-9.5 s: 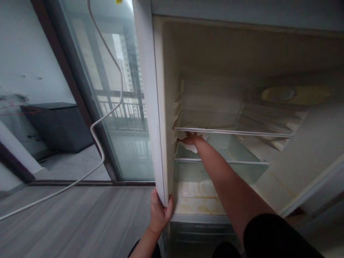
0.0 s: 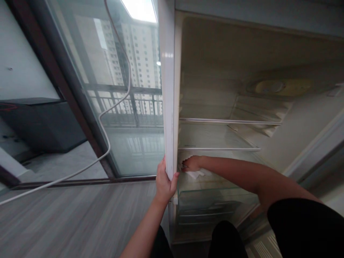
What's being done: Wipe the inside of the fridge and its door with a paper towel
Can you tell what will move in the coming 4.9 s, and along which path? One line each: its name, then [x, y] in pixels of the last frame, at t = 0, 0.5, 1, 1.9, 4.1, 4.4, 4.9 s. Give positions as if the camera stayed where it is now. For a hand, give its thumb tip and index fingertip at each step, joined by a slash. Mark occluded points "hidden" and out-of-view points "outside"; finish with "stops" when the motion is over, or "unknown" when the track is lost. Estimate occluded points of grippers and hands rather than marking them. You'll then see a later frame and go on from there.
white paper towel: [192, 171] [221, 164] [238, 180] [202, 185] [213, 176] [197, 184] [193, 191]
right hand: [183, 171]/[183, 165] [210, 163]/[205, 160] [227, 185]/[230, 182] [208, 204]/[206, 202] [227, 196]/[234, 192] [210, 203]/[215, 198] [200, 205]/[199, 202]

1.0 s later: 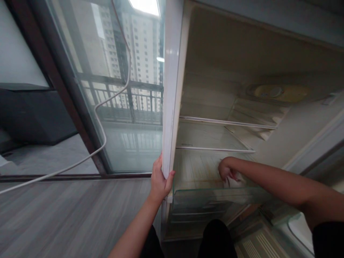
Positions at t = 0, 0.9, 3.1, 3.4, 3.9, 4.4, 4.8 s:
white paper towel: [232, 181] [197, 185] [208, 176] [191, 184] [187, 190] [193, 190] [199, 189]
right hand: [221, 186]/[224, 183] [202, 204]/[200, 202] [221, 196]/[228, 193] [204, 203]/[209, 198] [194, 205]/[193, 202] unknown

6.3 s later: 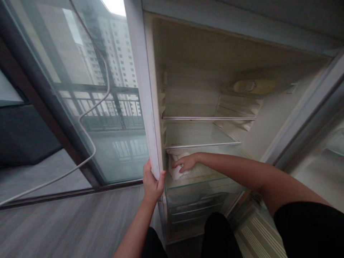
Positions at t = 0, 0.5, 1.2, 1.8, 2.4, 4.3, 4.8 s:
white paper towel: [178, 164] [187, 166] [183, 200] [203, 190] [200, 173] [179, 221] hidden
clear plastic crisper drawer: [204, 173] [204, 173] [210, 171] [206, 165] [202, 150] stops
left hand: [163, 172]/[153, 160] [163, 172]/[153, 160] [160, 173]/[152, 160] [169, 181]/[153, 167] [167, 179]/[153, 166] [212, 228]/[218, 225] unknown
right hand: [180, 174]/[173, 170] [189, 178]/[184, 169] [200, 210]/[199, 208] [208, 178]/[210, 185] [201, 156]/[201, 162] unknown

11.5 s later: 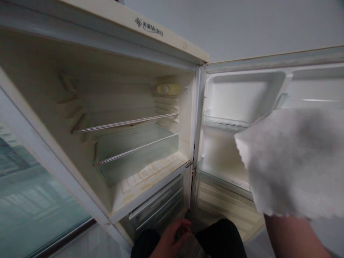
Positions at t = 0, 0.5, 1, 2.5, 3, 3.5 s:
white paper towel: hidden [206, 125] [205, 125] [213, 126] stops
left hand: [188, 234]/[190, 227] [206, 186]/[206, 173] [210, 188]/[212, 173] stops

